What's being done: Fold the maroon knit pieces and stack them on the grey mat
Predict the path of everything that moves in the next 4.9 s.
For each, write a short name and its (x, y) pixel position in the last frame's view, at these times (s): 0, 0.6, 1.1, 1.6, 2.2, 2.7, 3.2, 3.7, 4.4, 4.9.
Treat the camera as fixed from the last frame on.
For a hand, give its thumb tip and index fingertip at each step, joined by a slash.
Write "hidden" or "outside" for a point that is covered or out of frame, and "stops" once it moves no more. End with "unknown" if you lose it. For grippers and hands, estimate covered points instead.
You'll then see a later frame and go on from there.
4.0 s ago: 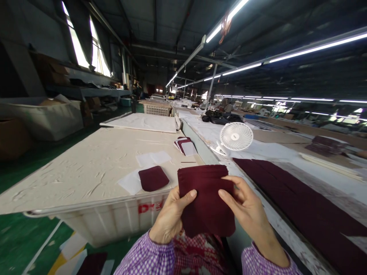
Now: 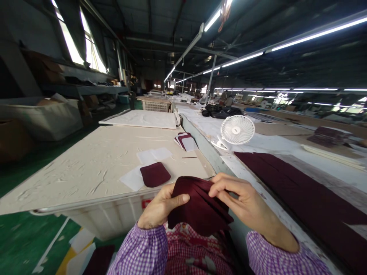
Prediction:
stack of maroon knit pieces: (199, 205) (194, 191) (202, 194) (207, 199) (207, 198) (206, 196) (202, 196) stops
left hand: (192, 196)/(195, 188) (189, 179)/(188, 176) (196, 181)/(194, 177) (184, 171)/(197, 171) (179, 170)/(196, 169) (193, 179)/(198, 175) (188, 176)/(195, 174) (191, 179)/(195, 177) (180, 170)/(197, 170) (195, 185)/(195, 179)
right hand: (216, 189)/(211, 198) (210, 192)/(208, 191) (208, 182)/(210, 181) (209, 185)/(207, 180) (209, 180)/(209, 177) (210, 179)/(209, 175) (215, 182)/(216, 169) (219, 185)/(218, 174) (211, 188)/(205, 177) (208, 187)/(203, 178)

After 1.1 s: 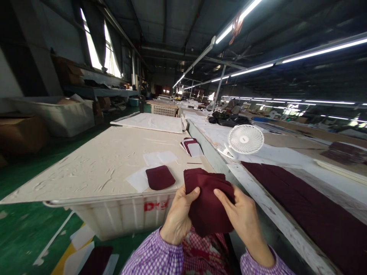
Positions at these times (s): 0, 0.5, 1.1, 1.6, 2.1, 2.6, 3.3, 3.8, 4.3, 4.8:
stack of maroon knit pieces: (210, 202) (215, 207) (215, 206) (214, 204) (210, 204) (211, 205) (211, 206) (210, 206) (213, 213) (211, 210)
left hand: (204, 187)/(202, 183) (193, 177)/(206, 177) (188, 175)/(205, 175) (202, 186)/(207, 182) (197, 182)/(203, 181) (199, 185)/(204, 183) (189, 175)/(205, 177) (204, 192)/(204, 185) (207, 198)/(206, 191) (205, 194)/(204, 189)
right hand: (216, 190)/(217, 189) (217, 193)/(214, 188) (218, 188)/(216, 185) (219, 187)/(217, 183) (224, 190)/(224, 177) (228, 194)/(226, 182) (220, 196)/(213, 184) (217, 195)/(211, 185) (226, 196)/(228, 180) (223, 195)/(218, 184)

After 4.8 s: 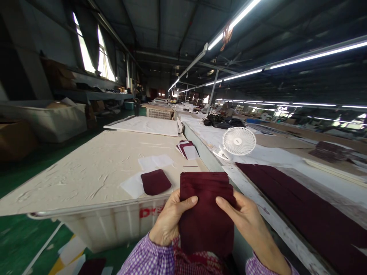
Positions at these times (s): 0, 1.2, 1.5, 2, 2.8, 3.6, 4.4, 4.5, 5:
stack of maroon knit pieces: (206, 213) (206, 212) (206, 210) (209, 212) (205, 211) (205, 211) (207, 221) (208, 220) (208, 214)
left hand: (200, 198)/(199, 193) (199, 196)/(198, 192) (182, 181)/(195, 178) (182, 180)/(195, 176) (198, 197)/(197, 191) (195, 194)/(197, 189) (181, 186)/(186, 189) (180, 186)/(185, 188) (193, 203)/(198, 186)
right hand: (218, 197)/(212, 187) (213, 199)/(209, 192) (215, 199)/(211, 191) (216, 200)/(210, 190) (213, 197)/(211, 186) (212, 199)/(210, 195) (212, 205)/(206, 194) (212, 205)/(207, 193) (213, 198)/(209, 192)

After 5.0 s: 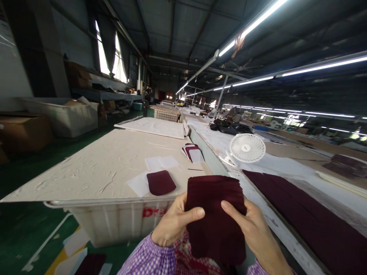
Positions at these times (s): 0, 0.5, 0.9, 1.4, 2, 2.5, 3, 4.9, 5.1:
stack of maroon knit pieces: (216, 218) (207, 215) (201, 213) (200, 214) (201, 220) (201, 222) (202, 220) (201, 207) (197, 206)
left hand: (203, 205)/(208, 189) (201, 203)/(204, 197) (195, 204)/(197, 204) (195, 204)/(195, 204) (197, 209)/(200, 206) (197, 209)/(199, 208) (197, 209)/(199, 208) (194, 191)/(194, 189) (193, 190)/(192, 188)
right hand: (222, 203)/(217, 197) (227, 191)/(228, 200) (218, 199)/(226, 214) (216, 200)/(224, 214) (216, 202)/(221, 212) (213, 205)/(219, 212) (217, 210)/(218, 212) (207, 199)/(202, 202) unknown

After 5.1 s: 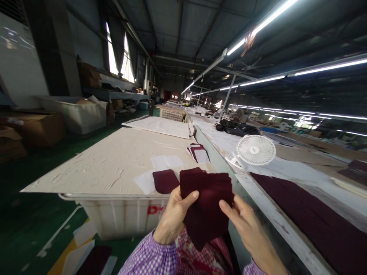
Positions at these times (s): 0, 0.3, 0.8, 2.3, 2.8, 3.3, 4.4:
stack of maroon knit pieces: (206, 206) (208, 206) (210, 209) (210, 217) (211, 220) (213, 217) (213, 210)
left hand: (201, 191)/(200, 189) (202, 192)/(200, 190) (201, 188)/(202, 187) (183, 177)/(197, 175) (184, 177)/(199, 175) (185, 179)/(201, 176) (207, 199)/(204, 193)

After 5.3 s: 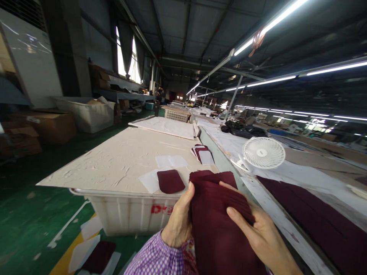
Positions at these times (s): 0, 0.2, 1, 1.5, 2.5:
left hand: (194, 181)/(210, 180) (207, 197)/(212, 189) (213, 205)/(208, 191) (213, 208)/(208, 193) (215, 211)/(212, 193)
right hand: (229, 206)/(222, 186) (231, 205)/(224, 186) (233, 202)/(237, 183) (232, 202)/(235, 183) (234, 202)/(230, 187)

